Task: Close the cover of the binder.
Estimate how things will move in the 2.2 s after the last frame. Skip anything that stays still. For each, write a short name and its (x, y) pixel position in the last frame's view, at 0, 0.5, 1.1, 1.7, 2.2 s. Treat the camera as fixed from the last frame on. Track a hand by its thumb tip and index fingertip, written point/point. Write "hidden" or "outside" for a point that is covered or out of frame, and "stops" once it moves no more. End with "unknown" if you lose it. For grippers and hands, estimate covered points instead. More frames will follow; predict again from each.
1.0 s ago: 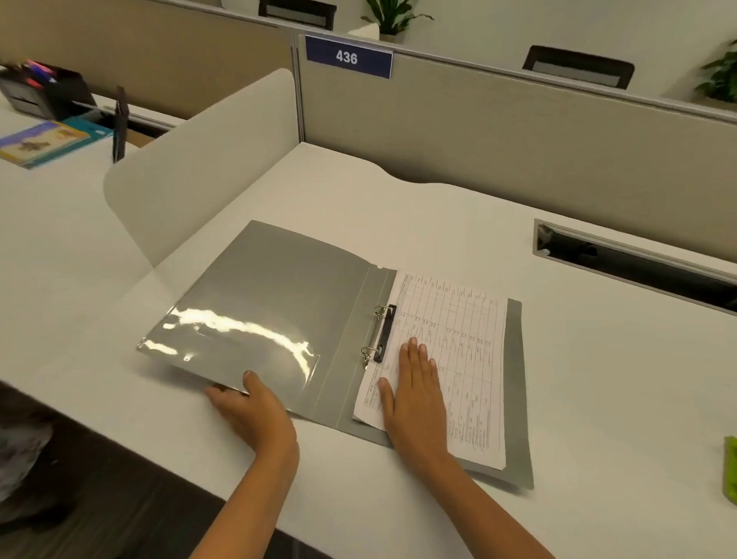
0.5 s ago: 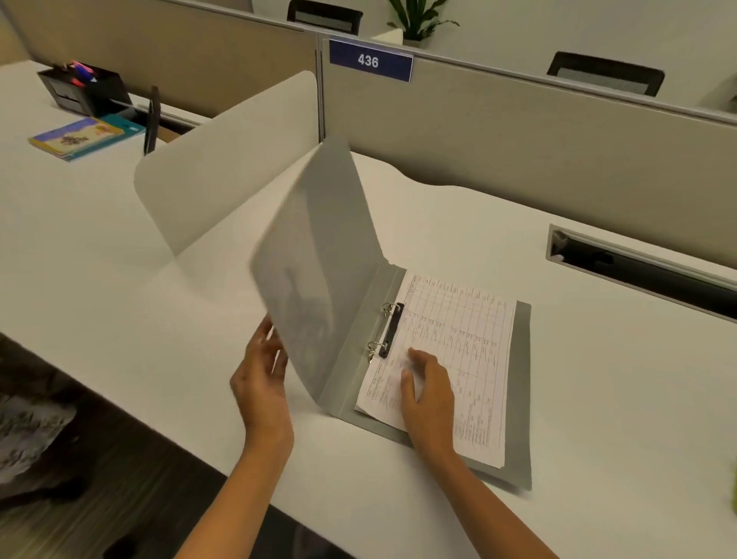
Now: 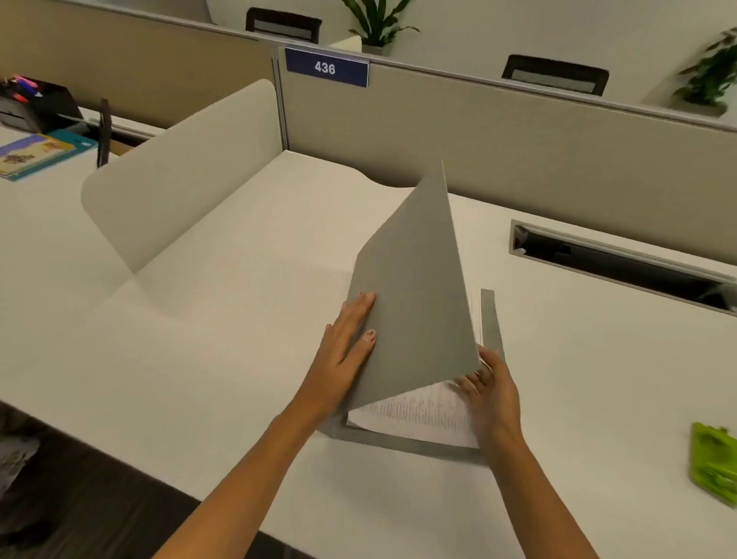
gray ring binder: (412, 340) (436, 354) (428, 361) (429, 358) (428, 355)
left hand: (372, 330)/(372, 293) (425, 374)/(424, 336) (424, 393)/(421, 354) (424, 390)/(421, 353) (446, 368)/(433, 325)
right hand: (482, 350)/(468, 346) (508, 375)/(519, 360) (487, 409)/(510, 398) (491, 413)/(512, 402) (505, 371)/(532, 353)

